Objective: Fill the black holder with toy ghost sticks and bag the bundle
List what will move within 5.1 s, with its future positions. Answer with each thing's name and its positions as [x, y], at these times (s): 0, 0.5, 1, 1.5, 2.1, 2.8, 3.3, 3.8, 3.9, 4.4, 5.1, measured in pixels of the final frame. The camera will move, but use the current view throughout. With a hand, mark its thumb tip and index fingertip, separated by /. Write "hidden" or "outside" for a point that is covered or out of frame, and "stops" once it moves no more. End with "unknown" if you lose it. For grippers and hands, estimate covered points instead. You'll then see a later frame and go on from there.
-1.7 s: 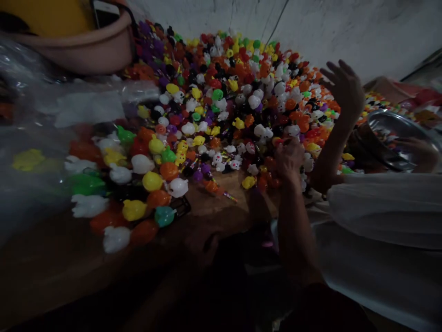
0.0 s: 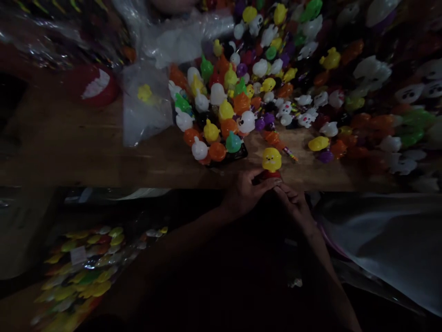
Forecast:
yellow-headed toy stick with red collar: [271, 161] [271, 145] [259, 140] [249, 138] [252, 143] stops
black holder filled with toy ghost sticks: [213, 118] [213, 118] [213, 118] [211, 115] [220, 113] [229, 111] [230, 117] stops
clear plastic bag: hidden hidden hidden hidden hidden hidden hidden hidden hidden [179, 46] [83, 16]
left hand: [280, 179]/[278, 179] [238, 166]/[247, 152] [214, 133]/[220, 105] [169, 148]/[166, 138] [188, 125]/[199, 119] [182, 95]/[192, 88] [166, 90]/[166, 83] [162, 93]/[167, 96] [145, 70]/[145, 69] [160, 67]/[161, 77] outside/[74, 32]
right hand: [271, 188]/[261, 191] [254, 162]/[252, 159] [248, 151]/[247, 157] [249, 153]/[248, 161] [250, 163]/[247, 156] [255, 167]/[254, 162] [236, 163]/[237, 152] [259, 166]/[256, 158] [256, 167]/[255, 159] [256, 168]/[251, 162] outside

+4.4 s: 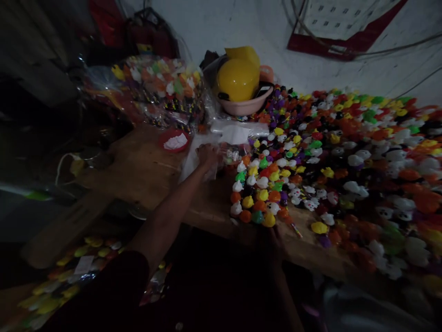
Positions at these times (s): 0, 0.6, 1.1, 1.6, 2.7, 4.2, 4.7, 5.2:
clear plastic bag: [231, 138] [205, 142] [202, 142] [229, 155] [230, 144] [255, 127] [289, 156] [269, 159]
left hand: [216, 146]/[213, 149] [187, 133]/[195, 141] [176, 140]/[183, 143] [193, 138]/[197, 139] [199, 142]/[203, 144] [188, 151]/[212, 164] [220, 168]/[224, 172] [217, 163]/[216, 166]
right hand: [263, 232]/[260, 225] [253, 154]/[268, 135] [211, 145]/[213, 142] [237, 149]/[237, 151] [236, 145]/[231, 155] unknown

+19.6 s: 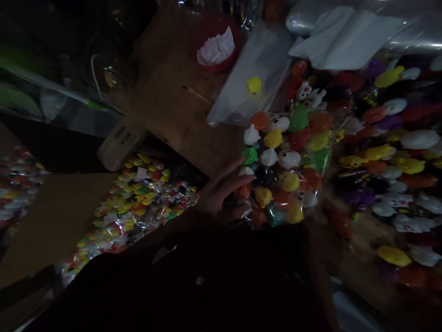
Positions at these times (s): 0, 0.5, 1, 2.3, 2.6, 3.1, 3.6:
yellow-headed toy stick with red collar: [294, 212] [295, 218] [304, 223] [304, 256] stops
black holder filled with toy ghost sticks: [282, 168] [282, 170] [281, 171] [283, 198] stops
clear plastic bag: [287, 161] [287, 163] [283, 166] [286, 193] [279, 191] [281, 206] [283, 199]
left hand: [250, 205]/[253, 175] [249, 189]/[250, 169] [239, 199]/[230, 177] [254, 233]/[238, 235] [244, 236]/[230, 227] [221, 255]/[242, 227] [266, 253]/[267, 231]

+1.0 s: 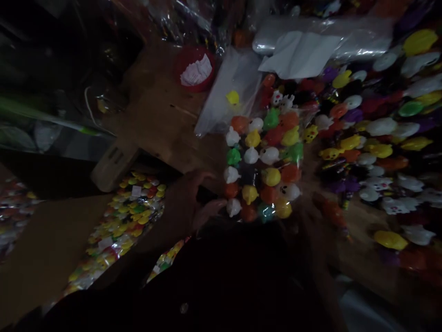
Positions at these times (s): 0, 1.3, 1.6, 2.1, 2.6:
yellow-headed toy stick with red collar: [284, 208] [293, 245] stops
black holder filled with toy ghost sticks: [262, 168] [268, 192] stops
clear plastic bag: [266, 164] [273, 189] [266, 188] [269, 201] [272, 195]
left hand: [227, 198]/[218, 180] [251, 235]/[235, 239] [240, 239]/[226, 232] [219, 261]/[238, 231] [263, 252]/[264, 231]
right hand: [281, 215]/[281, 206] [267, 249]/[265, 243] [268, 228]/[264, 239] [277, 243]/[261, 247] [264, 262]/[263, 262]

